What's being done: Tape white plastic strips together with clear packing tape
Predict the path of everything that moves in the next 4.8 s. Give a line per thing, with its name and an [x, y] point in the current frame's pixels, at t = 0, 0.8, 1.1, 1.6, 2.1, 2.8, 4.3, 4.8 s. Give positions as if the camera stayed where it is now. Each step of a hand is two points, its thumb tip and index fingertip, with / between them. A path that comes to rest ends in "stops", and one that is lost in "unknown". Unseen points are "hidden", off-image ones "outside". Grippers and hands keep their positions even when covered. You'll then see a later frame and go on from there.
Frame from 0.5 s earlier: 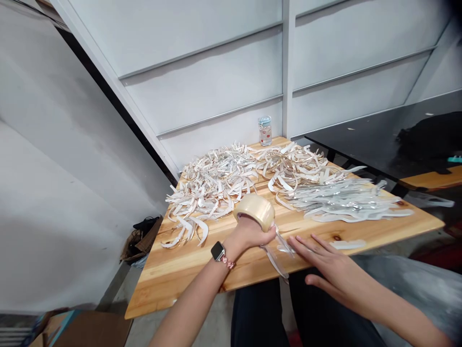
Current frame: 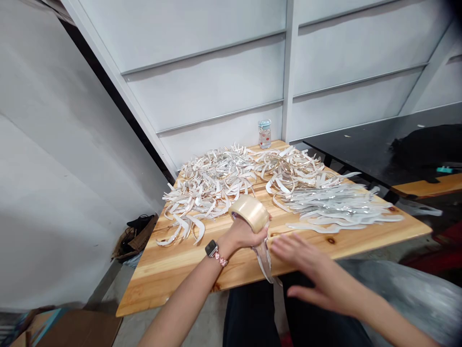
roll of clear packing tape: [250, 212] [246, 207] [245, 206] [235, 206] [261, 218] [264, 216] [252, 219] [246, 212]
pair of wavy white plastic strips: [266, 258] [260, 242] [262, 248] [263, 250] [270, 260] [270, 260] [268, 257] [267, 256]
right hand: [288, 286]/[272, 246] [269, 277]/[254, 274] [271, 277]/[257, 276] [279, 277]/[266, 276] [281, 282]/[270, 280] stops

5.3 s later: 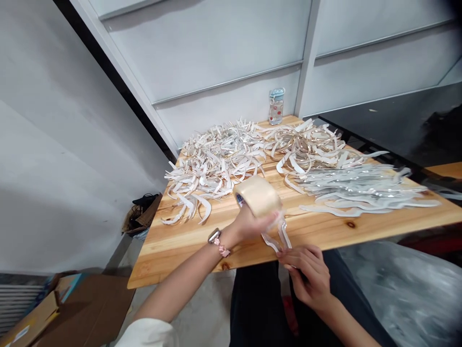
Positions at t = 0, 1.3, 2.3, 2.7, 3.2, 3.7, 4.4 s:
roll of clear packing tape: [257, 197] hidden [250, 194] [248, 186] [250, 190] [276, 205] [268, 199]

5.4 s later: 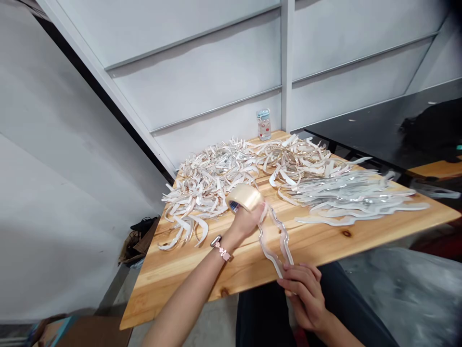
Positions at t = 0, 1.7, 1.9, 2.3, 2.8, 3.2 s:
roll of clear packing tape: [244, 198] [246, 209] [243, 215] [223, 205] [231, 209] [239, 213]
left hand: [268, 212]/[271, 210] [264, 215]/[267, 213] [267, 224]/[266, 219] [242, 201]/[245, 198] unknown
right hand: [293, 286]/[279, 285] [291, 282]/[279, 284] [290, 282]/[278, 285] [292, 283]/[278, 287] [288, 281]/[275, 281] [291, 279]/[282, 260]

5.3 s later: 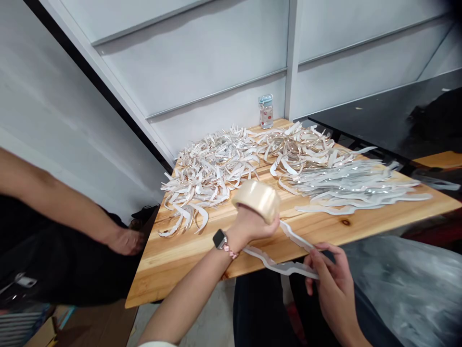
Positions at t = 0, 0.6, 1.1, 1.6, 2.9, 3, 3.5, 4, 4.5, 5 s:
roll of clear packing tape: [256, 200] [258, 201] [221, 189] [232, 195] [230, 194] [235, 195] [252, 201] [234, 188] [229, 193] [249, 199]
pair of wavy white plastic strips: [289, 254] [289, 255] [285, 247] [277, 227] [274, 236] [285, 247] [278, 239] [273, 232] [273, 237] [277, 240]
left hand: [276, 214]/[271, 208] [283, 220]/[279, 211] [241, 184]/[239, 180] [256, 194]/[257, 191] [255, 193]/[254, 189] unknown
right hand: [310, 253]/[315, 250] [310, 254]/[311, 252] [313, 260]/[313, 255] [269, 254]/[260, 250] [300, 267]/[288, 266] [298, 266]/[287, 267] [297, 264]/[287, 266] [297, 263]/[287, 265] [301, 267]/[290, 271] [301, 266]/[290, 271]

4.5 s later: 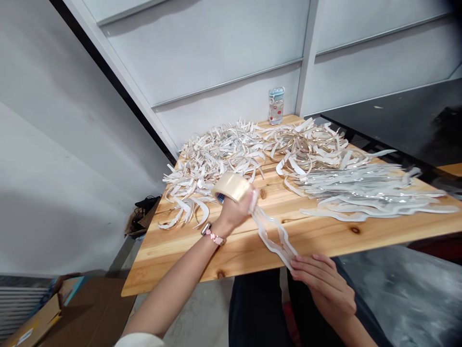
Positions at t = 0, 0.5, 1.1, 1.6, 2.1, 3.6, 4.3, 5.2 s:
roll of clear packing tape: [231, 188] [252, 196] [244, 194] [269, 206] hidden [283, 224] [267, 212] [270, 208]
pair of wavy white plastic strips: [276, 238] [280, 241] [279, 240] [288, 252] [292, 257] hidden [294, 246] [292, 248]
left hand: [256, 193]/[261, 191] [267, 212]/[267, 204] [270, 206]/[275, 205] [288, 231]/[284, 225] unknown
right hand: [304, 272]/[292, 275] [304, 271]/[292, 274] [303, 270]/[291, 272] [303, 274]/[292, 276] [300, 269]/[290, 271] [296, 266]/[290, 270] [296, 264]/[293, 272] [300, 264]/[293, 269]

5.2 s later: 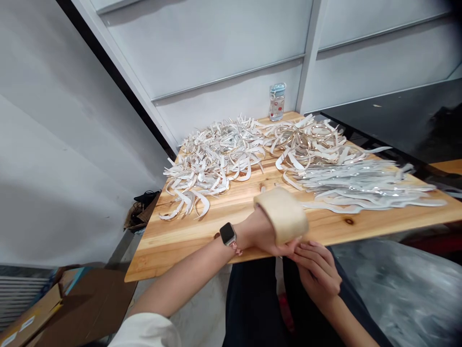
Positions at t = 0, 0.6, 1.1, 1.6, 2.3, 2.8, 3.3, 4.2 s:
roll of clear packing tape: [269, 200] [271, 198] [283, 210] [269, 198] [250, 182] [258, 197] [263, 190] hidden
pair of wavy white plastic strips: [288, 237] [287, 239] [284, 233] [282, 229] [281, 225] [284, 236] [287, 233] [279, 228]
right hand: [296, 253]/[289, 257] [298, 252]/[288, 253] [298, 252]/[288, 254] [296, 253]/[286, 256] [299, 255]/[288, 257] [300, 256]/[290, 260] [304, 255]/[296, 263] [306, 260]/[299, 270]

